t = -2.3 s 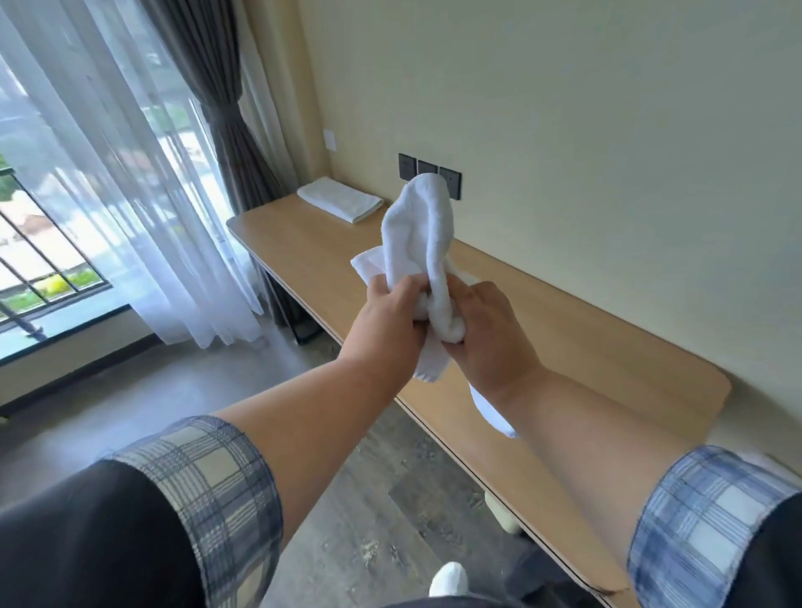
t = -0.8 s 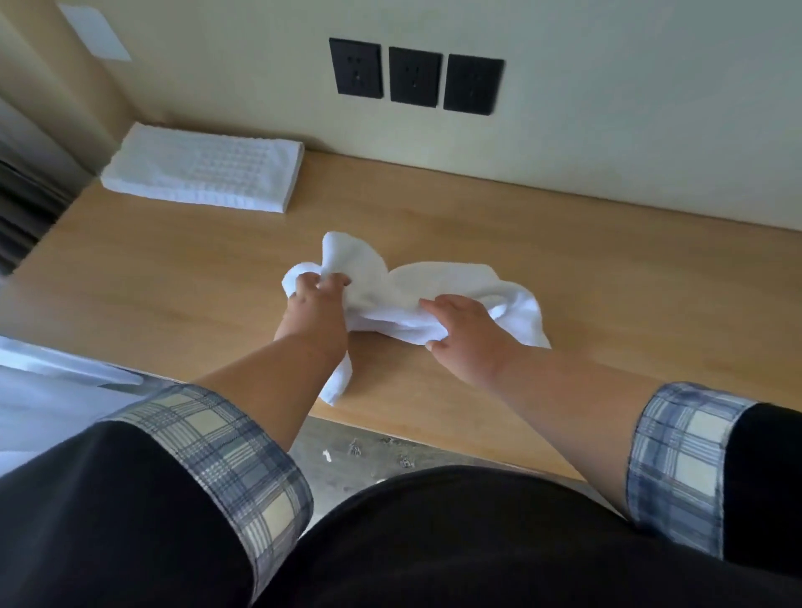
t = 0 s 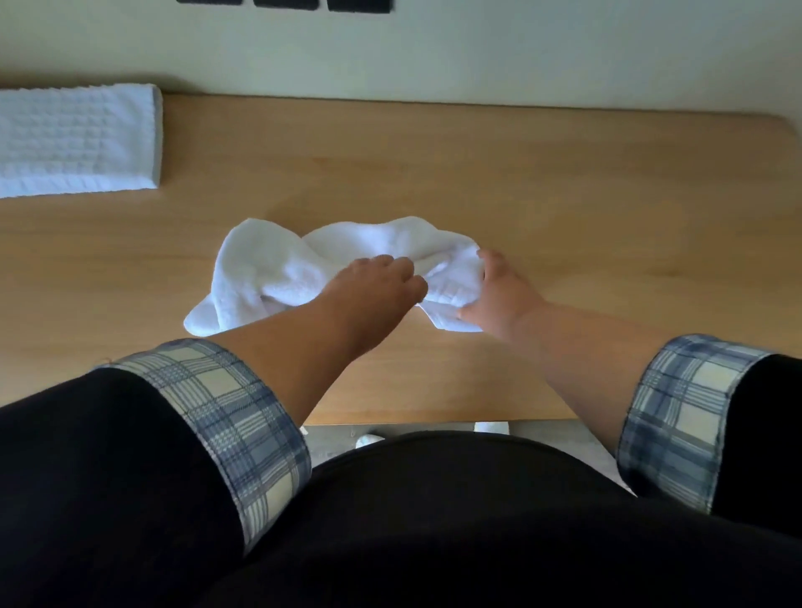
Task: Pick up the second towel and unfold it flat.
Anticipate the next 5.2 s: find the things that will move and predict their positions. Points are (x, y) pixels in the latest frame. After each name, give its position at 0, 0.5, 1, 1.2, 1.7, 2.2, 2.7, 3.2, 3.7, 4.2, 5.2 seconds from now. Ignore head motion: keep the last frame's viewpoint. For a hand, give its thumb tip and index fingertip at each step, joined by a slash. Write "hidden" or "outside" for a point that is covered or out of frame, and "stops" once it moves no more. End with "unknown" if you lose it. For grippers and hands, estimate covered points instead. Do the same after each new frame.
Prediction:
white hand towel with embossed hotel logo: (332, 266) (358, 255) (387, 251) (394, 252) (427, 254) (420, 250) (423, 242) (451, 218) (450, 246) (450, 251) (367, 243)
left hand: (384, 304)/(413, 289) (415, 283)/(422, 259) (441, 302)/(420, 253) (472, 319)/(455, 287) (464, 318)/(481, 306) (479, 290)/(465, 245) (476, 225)/(486, 220) (501, 325)/(510, 324) (521, 354)/(554, 325) (499, 308)/(495, 302) (176, 177)/(182, 178)
right hand: (458, 309)/(482, 254) (506, 278)/(491, 271) (549, 259)/(567, 255) (544, 253)/(544, 260) (586, 167)/(574, 167) (535, 270)/(527, 275) (596, 220)/(532, 230) (582, 149)/(553, 142) (587, 267)/(580, 257) (491, 261)/(471, 231) (305, 319)/(309, 279)

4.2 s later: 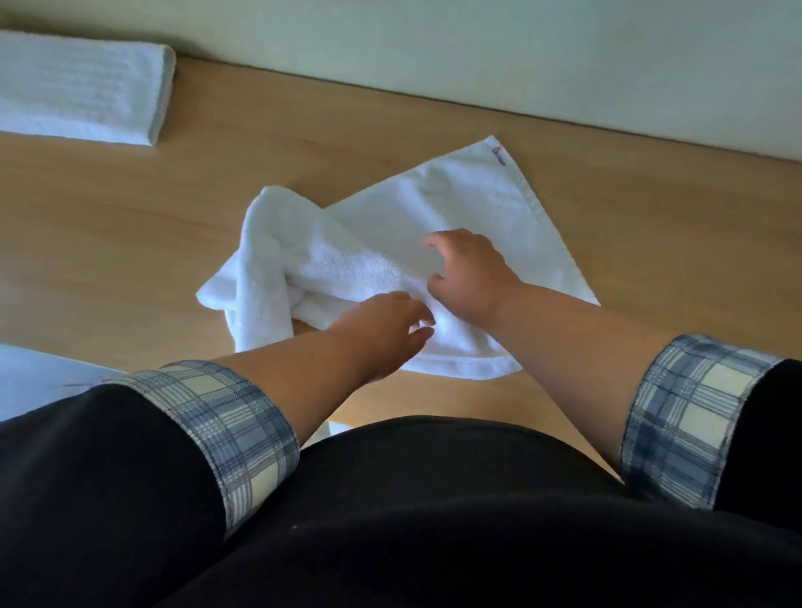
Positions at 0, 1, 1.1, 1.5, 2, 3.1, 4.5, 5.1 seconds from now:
white hand towel with embossed hotel logo: (395, 257) (294, 234) (306, 230) (323, 234) (275, 223) (312, 258) (412, 265) (434, 277)
left hand: (429, 327)/(433, 319) (125, 138)/(138, 140) (120, 114)/(126, 110) (207, 287)/(214, 315) (110, 269)/(118, 245) (263, 300)/(273, 265) (473, 394)/(510, 381) (508, 403)/(518, 390)
right hand: (437, 276)/(427, 240) (223, 297)/(238, 259) (240, 304)/(254, 263) (249, 320)/(256, 257) (255, 284)/(260, 282) (369, 205)/(394, 177) (568, 397)/(570, 385) (529, 330)/(526, 329)

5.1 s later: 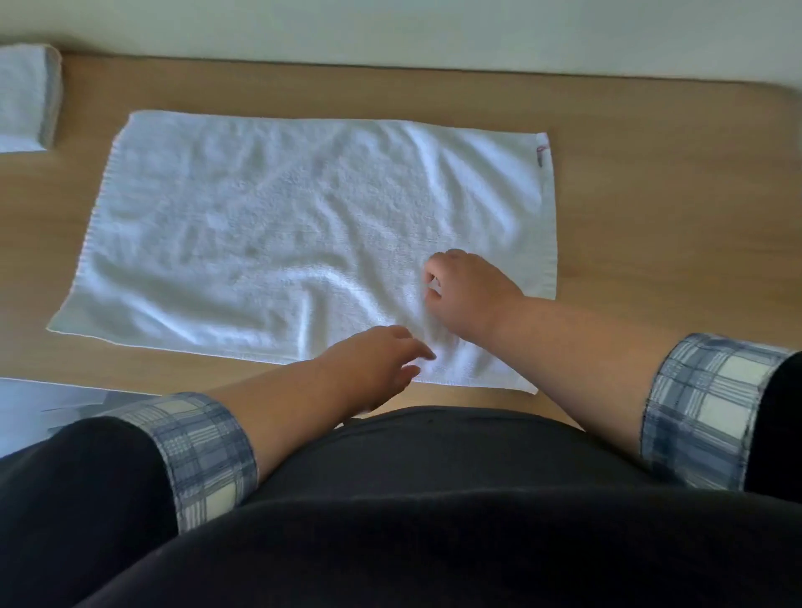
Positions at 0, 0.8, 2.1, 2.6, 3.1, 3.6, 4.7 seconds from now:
white hand towel with embossed hotel logo: (326, 244) (274, 231) (292, 240) (304, 226) (329, 243) (335, 239) (280, 236)
left hand: (418, 363)/(433, 350) (189, 337)/(206, 314) (275, 250)/(284, 205) (450, 278)/(450, 227) (488, 313)/(489, 262) (547, 402)/(558, 356) (424, 328)/(435, 332)
right hand: (433, 286)/(431, 287) (210, 299)/(219, 297) (315, 280)/(343, 242) (477, 256)/(478, 230) (485, 170)/(504, 138) (563, 207)/(578, 180) (385, 133)/(405, 71)

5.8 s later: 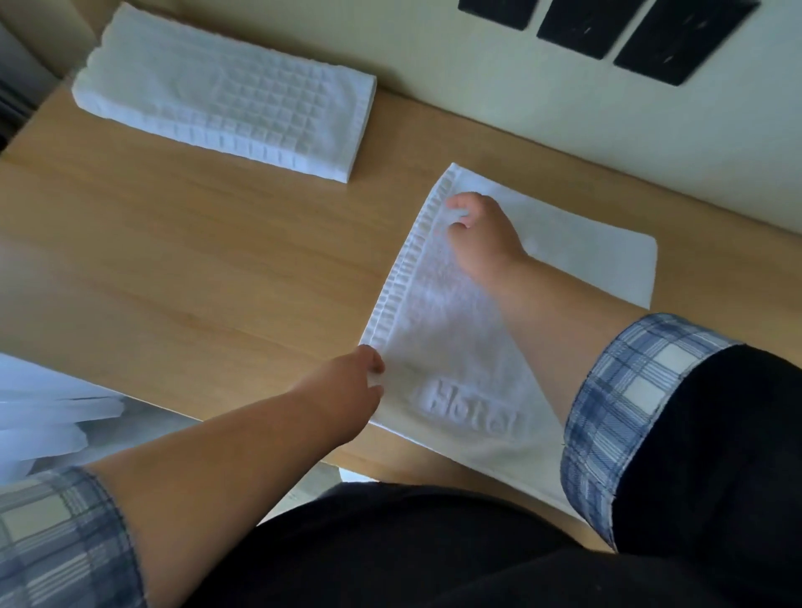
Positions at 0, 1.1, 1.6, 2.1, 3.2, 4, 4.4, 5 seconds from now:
white hand towel with embossed hotel logo: (501, 326) (503, 325) (520, 323) (515, 324) (498, 329) (532, 329) (576, 326) (569, 337)
left hand: (378, 381)/(382, 367) (374, 218)/(360, 209) (488, 418)/(476, 352) (462, 293)/(451, 244) (477, 327)/(464, 282) (517, 435)/(502, 375) (519, 411)/(523, 351) (402, 390)/(453, 361)
right hand: (457, 224)/(448, 199) (484, 285)/(505, 231) (493, 369)/(495, 322) (487, 368)/(495, 315) (538, 223)/(556, 191) (580, 407)/(579, 348) (621, 430)/(641, 369) (706, 472)/(681, 448)

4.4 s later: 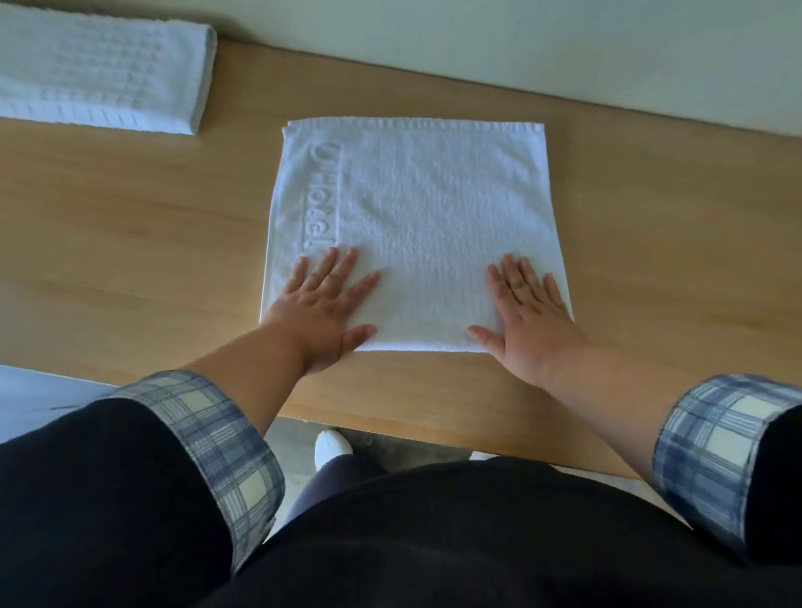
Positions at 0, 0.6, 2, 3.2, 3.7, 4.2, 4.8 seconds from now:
white hand towel with embossed hotel logo: (416, 229) (409, 242) (403, 216) (405, 217) (401, 221) (400, 229) (409, 227)
left hand: (373, 321)/(372, 263) (259, 319)/(307, 285) (261, 141)/(259, 149) (355, 233)/(368, 190) (356, 219)/(353, 173) (288, 284)/(281, 228) (286, 222)/(269, 214)
right hand: (474, 324)/(497, 265) (565, 353)/(548, 337) (590, 198)/(592, 188) (457, 245)/(462, 208) (469, 239)/(495, 200) (512, 311)/(545, 278) (523, 271)/(534, 257)

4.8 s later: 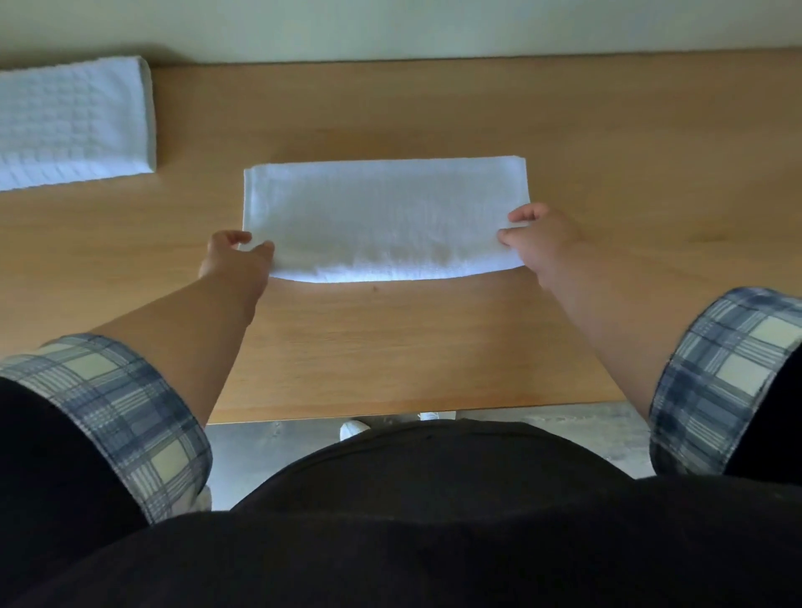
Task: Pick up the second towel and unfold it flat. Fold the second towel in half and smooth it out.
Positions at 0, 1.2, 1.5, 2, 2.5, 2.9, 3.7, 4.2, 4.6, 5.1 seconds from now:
white hand towel with embossed hotel logo: (386, 219) (231, 181) (15, 132) outside outside outside outside outside hidden hidden
left hand: (268, 240)/(249, 235) (68, 180)/(57, 111) outside outside outside outside outside (199, 312)/(242, 222) outside outside
right hand: (499, 235)/(507, 220) (331, 153)/(328, 80) (159, 117)/(160, 39) (78, 84)/(72, 21) (99, 111)/(109, 60) (128, 133)/(145, 90) (115, 164)/(172, 126) (373, 368)/(485, 305) outside outside

